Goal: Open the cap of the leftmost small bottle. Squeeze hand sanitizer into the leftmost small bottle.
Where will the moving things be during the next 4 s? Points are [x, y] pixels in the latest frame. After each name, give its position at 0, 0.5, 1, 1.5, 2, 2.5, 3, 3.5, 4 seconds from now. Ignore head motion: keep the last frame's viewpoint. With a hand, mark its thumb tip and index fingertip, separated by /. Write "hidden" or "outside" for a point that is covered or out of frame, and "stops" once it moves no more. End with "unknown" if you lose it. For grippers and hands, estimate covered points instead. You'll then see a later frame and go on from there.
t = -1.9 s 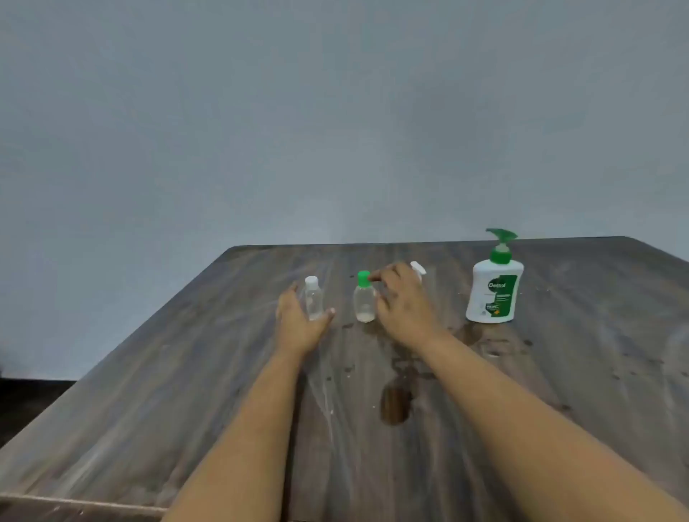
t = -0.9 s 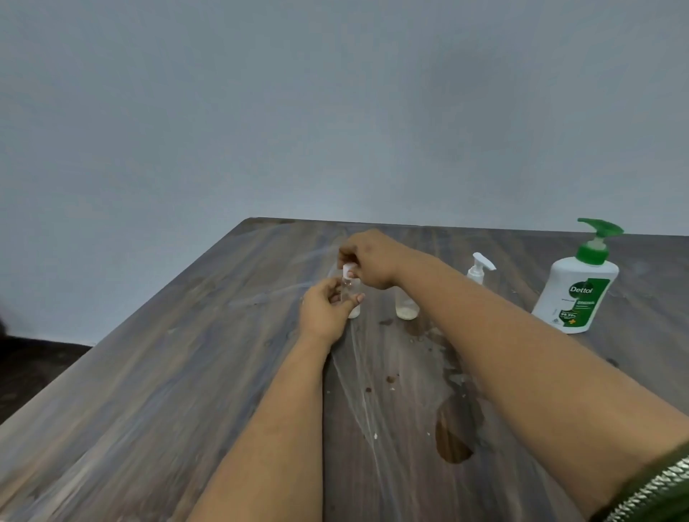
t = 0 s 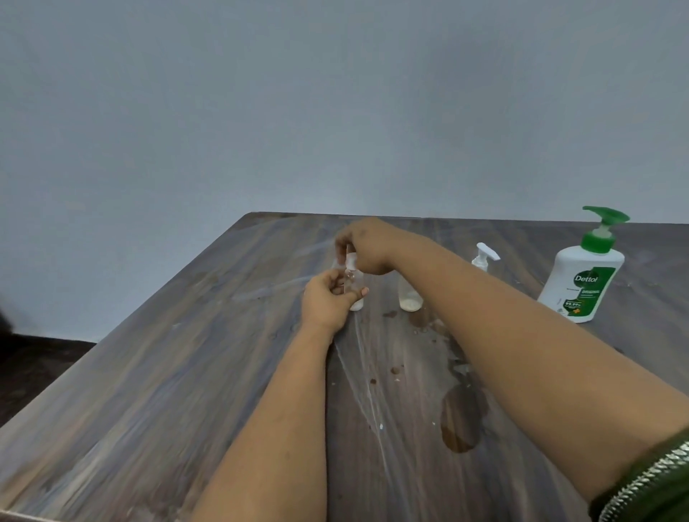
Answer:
small white screw cap: [351, 259] [351, 257] [354, 244] [368, 298] stops
white Dettol bottle with green pump: [582, 278] [582, 278] [582, 278] [582, 278] [582, 278] [582, 278] [578, 280] [572, 324] [578, 337]
left hand: [366, 291]/[356, 277] [367, 292]/[356, 275] [368, 292]/[354, 275] [358, 293]/[342, 274] [354, 297]/[333, 272] [469, 262]/[447, 229] [577, 271]/[526, 236] [576, 317]/[564, 292] [585, 322]/[577, 287]
right hand: [358, 258]/[347, 261] [354, 263]/[335, 257] [352, 245]/[348, 238] [368, 299]/[369, 299] [378, 293]/[378, 299] [557, 243]/[565, 244] [582, 298]/[607, 257] [585, 327]/[597, 293] [589, 252]/[590, 240]

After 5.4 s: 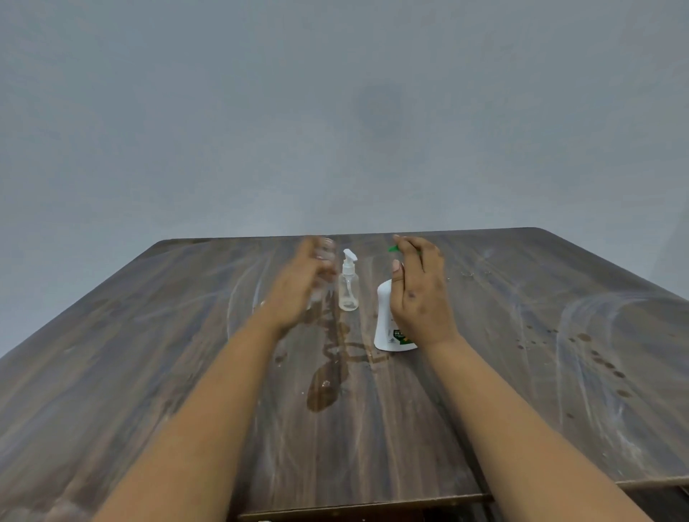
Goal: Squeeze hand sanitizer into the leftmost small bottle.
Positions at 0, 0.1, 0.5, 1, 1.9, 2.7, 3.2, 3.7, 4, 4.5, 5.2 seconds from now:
small clear plastic bottle: [320, 269] [365, 276] [375, 273] [377, 278] stops
left hand: [328, 263]/[338, 261] [364, 262]/[380, 274] [367, 255]/[389, 266] [369, 260]/[384, 275] stops
right hand: [403, 259]/[399, 239] [402, 259]/[397, 239] [408, 258]/[402, 248] [404, 256]/[400, 262] [404, 258]/[397, 261] [404, 258]/[395, 252] [406, 267]/[395, 251] [405, 266]/[395, 252] [402, 265]/[394, 261] stops

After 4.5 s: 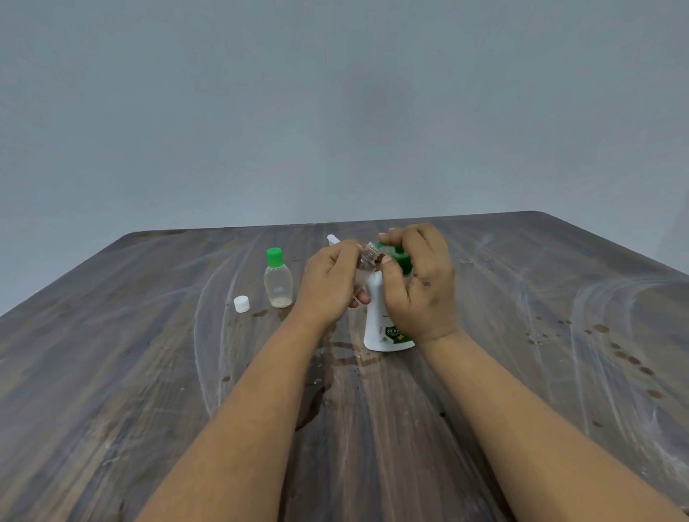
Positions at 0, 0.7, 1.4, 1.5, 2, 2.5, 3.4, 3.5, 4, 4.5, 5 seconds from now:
right hand: [392, 252]/[384, 242] [390, 254]/[383, 240] [394, 252]/[384, 244] [392, 256]/[385, 236] [392, 255]/[386, 236] [395, 250]/[385, 235] [391, 246]/[384, 235] stops

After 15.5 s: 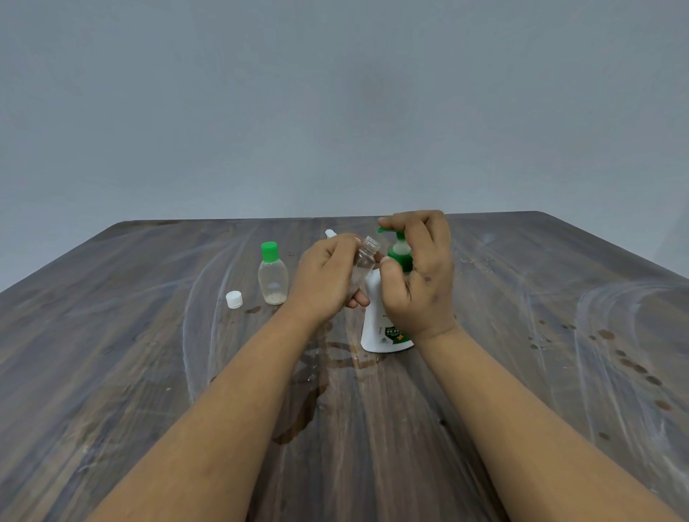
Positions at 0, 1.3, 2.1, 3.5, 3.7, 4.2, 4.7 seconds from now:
right hand: [390, 254]/[381, 226] [397, 243]/[386, 223] [389, 243]/[385, 233] [388, 249]/[384, 227] [391, 243]/[384, 235] [393, 244]/[384, 236] [396, 233]/[385, 241]

